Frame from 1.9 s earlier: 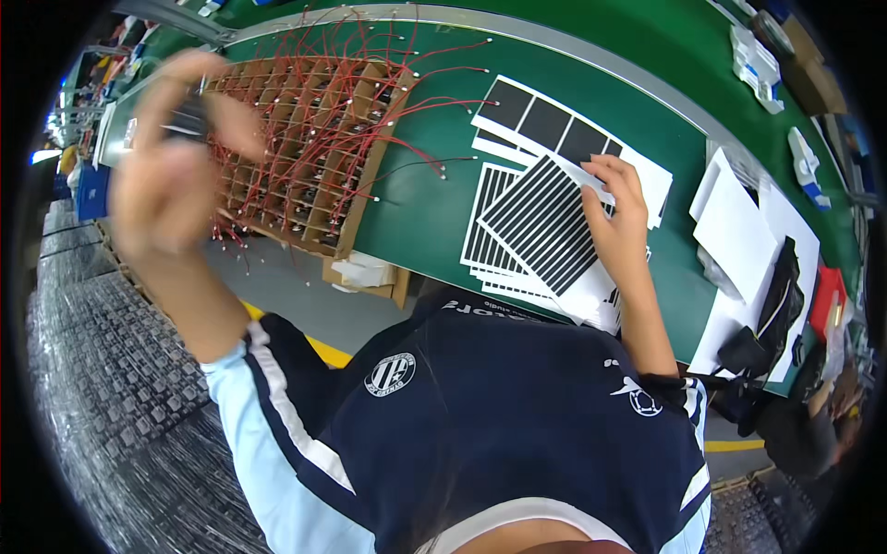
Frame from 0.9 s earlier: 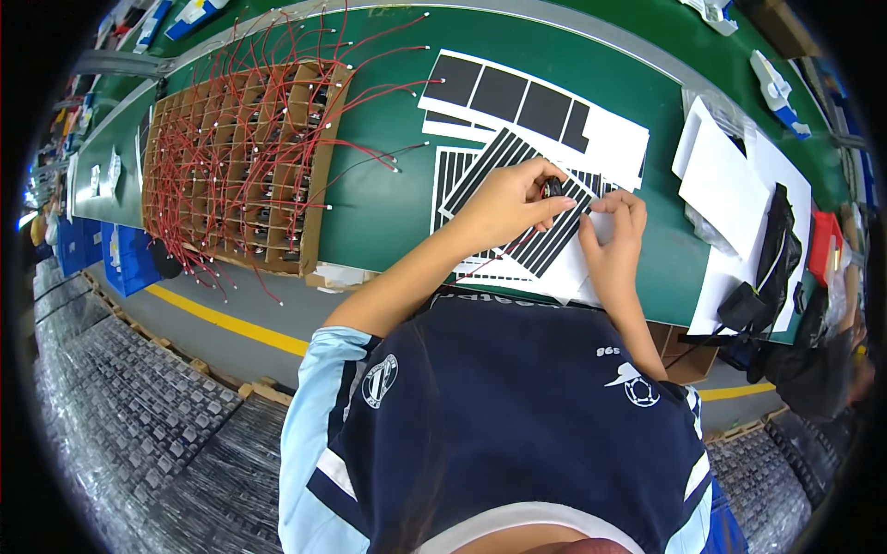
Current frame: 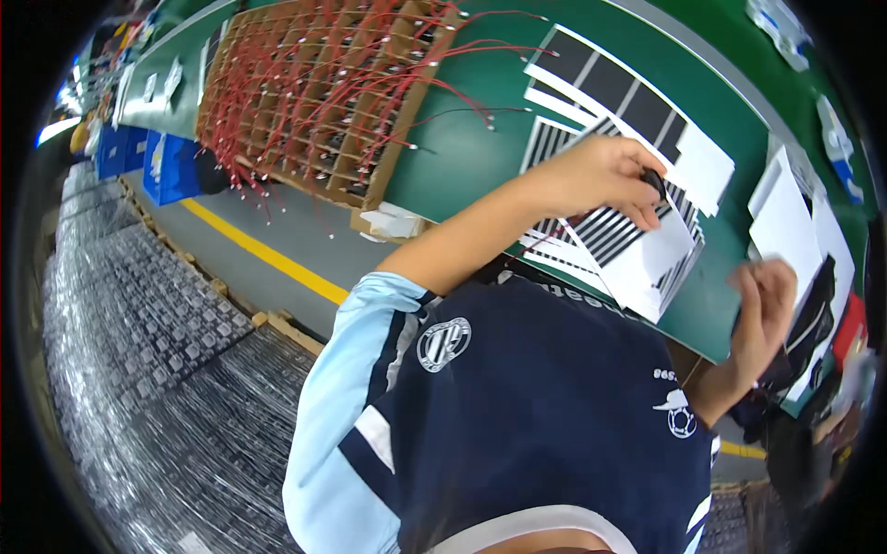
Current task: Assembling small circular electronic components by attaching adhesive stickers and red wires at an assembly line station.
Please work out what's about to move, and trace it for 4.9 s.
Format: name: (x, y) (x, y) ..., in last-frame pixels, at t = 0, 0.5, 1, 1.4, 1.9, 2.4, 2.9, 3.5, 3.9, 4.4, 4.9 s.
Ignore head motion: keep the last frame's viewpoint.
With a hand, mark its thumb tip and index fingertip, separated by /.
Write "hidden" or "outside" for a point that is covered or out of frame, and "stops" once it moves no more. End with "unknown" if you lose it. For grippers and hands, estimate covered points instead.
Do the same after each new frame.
small round black speaker with red wires: (651, 183) (652, 200) (659, 203) (660, 206) (649, 192) (676, 186) (660, 178) (651, 173) (640, 169) (637, 173) (629, 168)
thin black adhesive strip: hidden (681, 225) (678, 216) (677, 216) (666, 211) (695, 208) (673, 196) (663, 182) (649, 173) (646, 176) (636, 166)
left hand: (651, 196)/(662, 177) (645, 186)/(653, 180) (654, 190)/(657, 183) (652, 188)/(655, 181) (657, 195)/(657, 184) (655, 153)/(639, 84) (662, 168)/(667, 160) (647, 146)/(647, 149) (634, 135)/(638, 154) (639, 141)/(633, 153) (659, 185)/(636, 167)
right hand: (746, 282)/(761, 260) (686, 234)/(685, 195) (689, 217)/(684, 208) (689, 215)/(683, 208) (678, 206)/(685, 173) (661, 203)/(681, 179) (659, 203)/(680, 190) (668, 199)/(667, 201) (657, 184)/(657, 192) (651, 193)/(649, 198) (642, 196)/(644, 205)

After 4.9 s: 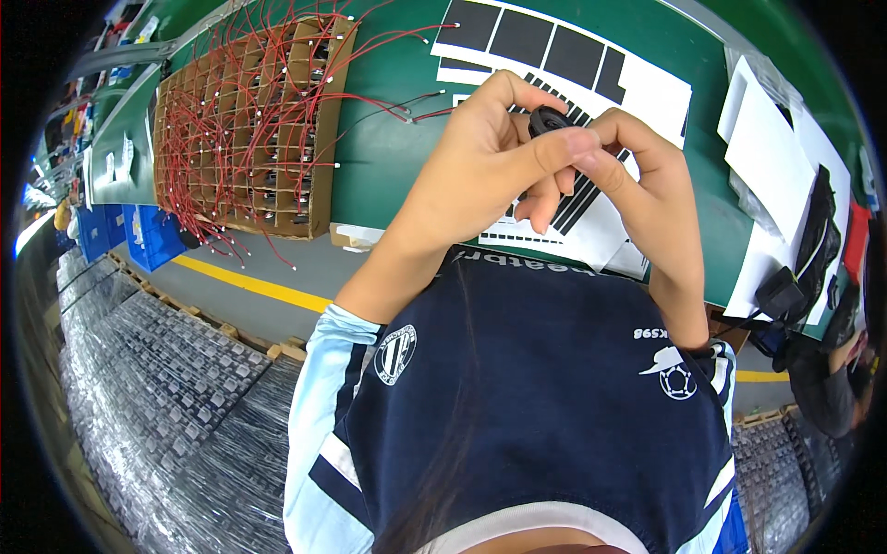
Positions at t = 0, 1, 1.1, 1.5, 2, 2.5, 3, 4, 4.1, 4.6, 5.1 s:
small round black speaker with red wires: (550, 125) (560, 132) (551, 119) (558, 130) (557, 135) (566, 120) (560, 131) (590, 149) (588, 150) (591, 165) (597, 127)
thin black adhesive strip: (559, 119) (570, 130) (570, 132) (569, 137) (567, 138) (581, 133) (570, 132) hidden hidden hidden hidden
left hand: (584, 135)/(560, 120) (566, 104)/(532, 110) (568, 111)/(532, 111) (559, 102)/(536, 103) (559, 108)/(536, 120) (565, 116)/(565, 95) (548, 105)/(549, 108) (545, 97)/(566, 64) (545, 107)/(571, 58) (568, 108)/(583, 57) (532, 82)/(540, 76)
right hand: (574, 151)/(583, 160) (579, 144)/(583, 154) (576, 144)/(586, 154) (579, 156)/(593, 155) (579, 148)/(594, 148) (593, 148)/(596, 150) (588, 138)/(594, 151) (584, 203)/(574, 105) (573, 199)/(572, 106) (569, 217)/(576, 105) (587, 143)/(610, 63)

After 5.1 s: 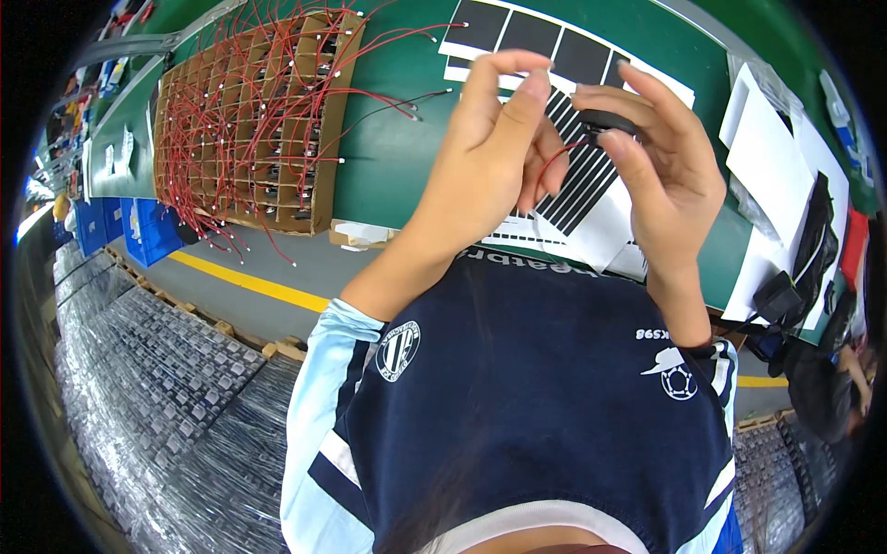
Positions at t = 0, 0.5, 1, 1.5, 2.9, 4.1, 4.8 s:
small round black speaker with red wires: (606, 127) (576, 116) (568, 120) (455, 125) (498, 75) (538, 133) (530, 146)
left hand: (544, 81)/(550, 76) (542, 71)/(560, 50) (558, 84)/(541, 41) (484, 125)/(503, 131) (479, 38)/(529, 63) (544, 80)/(596, 95) (543, 87)/(565, 138)
right hand: (595, 142)/(619, 65) (557, 156)/(667, 66) (546, 155)/(566, 78) (626, 116)/(636, 82) (633, 93)/(640, 88) (563, 122)/(565, 136) (541, 140)/(550, 100)

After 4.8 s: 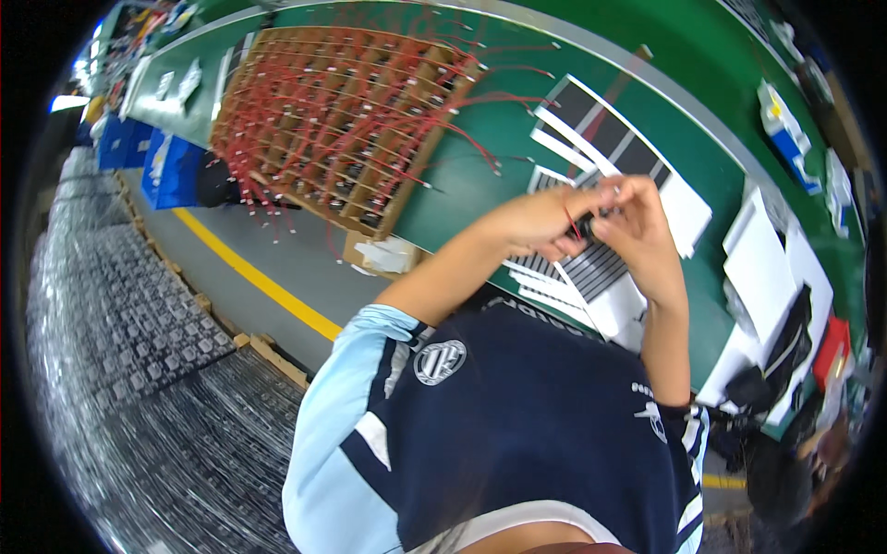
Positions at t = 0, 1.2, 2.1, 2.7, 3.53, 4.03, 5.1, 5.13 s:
small round black speaker with red wires: (588, 227) (470, 233) (550, 140) (551, 44) (521, 205) (531, 153) (519, 10) (480, 22)
cardboard divider tray of wired speakers: (337, 125) (347, 111) (343, 126) (363, 181) (372, 158) (380, 159) (367, 143) (367, 143)
left hand: (611, 187)/(612, 228) (219, 113)/(225, 126) (236, 212)/(259, 203) (380, 331)/(405, 295) (318, 275)/(350, 255) (350, 271)/(373, 281) (313, 267)/(333, 262) (305, 265)/(326, 258)
right hand: (598, 226)/(613, 198) (435, 218)/(455, 156) (511, 97)/(511, 96) (529, 7)/(519, 10) (498, 221)/(495, 194) (513, 169)/(501, 152) outside outside

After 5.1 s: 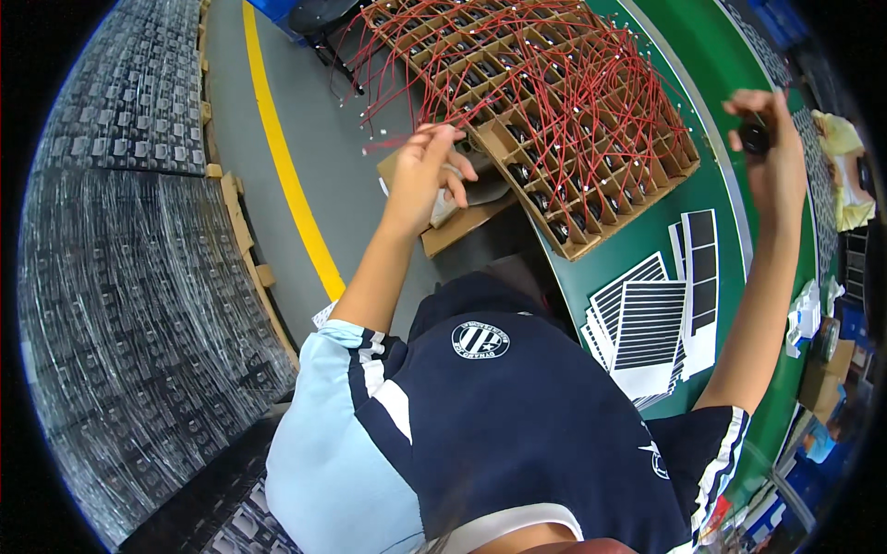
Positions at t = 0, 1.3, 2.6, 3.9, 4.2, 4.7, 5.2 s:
small round black speaker with red wires: hidden hidden hidden (509, 109) (501, 106) (506, 89) (510, 60)
left hand: (449, 130)/(462, 142) (462, 148)/(453, 169) (515, 111)/(496, 98) (510, 124)/(506, 95) (512, 119)/(494, 95) (510, 102)/(513, 69) (520, 78)/(519, 56)
right hand: (777, 101)/(752, 104) (538, 168)/(533, 147) (673, 303)/(672, 295) (677, 309)/(677, 302) (677, 311)/(677, 303) (676, 312)/(675, 305) (682, 317)/(686, 309)

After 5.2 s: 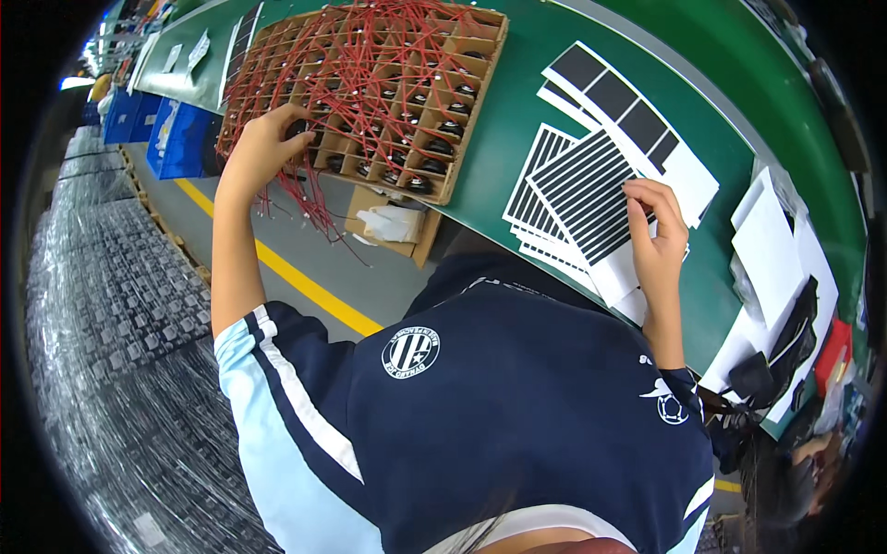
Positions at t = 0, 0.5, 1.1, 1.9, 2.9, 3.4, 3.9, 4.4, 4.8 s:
small round black speaker with red wires: (295, 130) (166, 49) (192, 90) (124, 101) (625, 193) (809, 70) (746, 28) (762, 42) (761, 28)
thin black adhesive strip: hidden hidden hidden hidden (694, 287) (846, 208) (794, 87) stops
left hand: (310, 136)/(303, 117) (190, 48)/(195, 40) (214, 94)/(217, 92) (130, 97)/(144, 87) (633, 207)/(634, 211) (817, 102)/(817, 84) (750, 24)/(750, 25) (762, 20)/(761, 31) (775, 25)/(756, 22)
right hand: (634, 203)/(631, 192) (621, 233)/(659, 210) (642, 228)/(663, 215) (652, 232)/(660, 225) (708, 274)/(721, 283) unknown

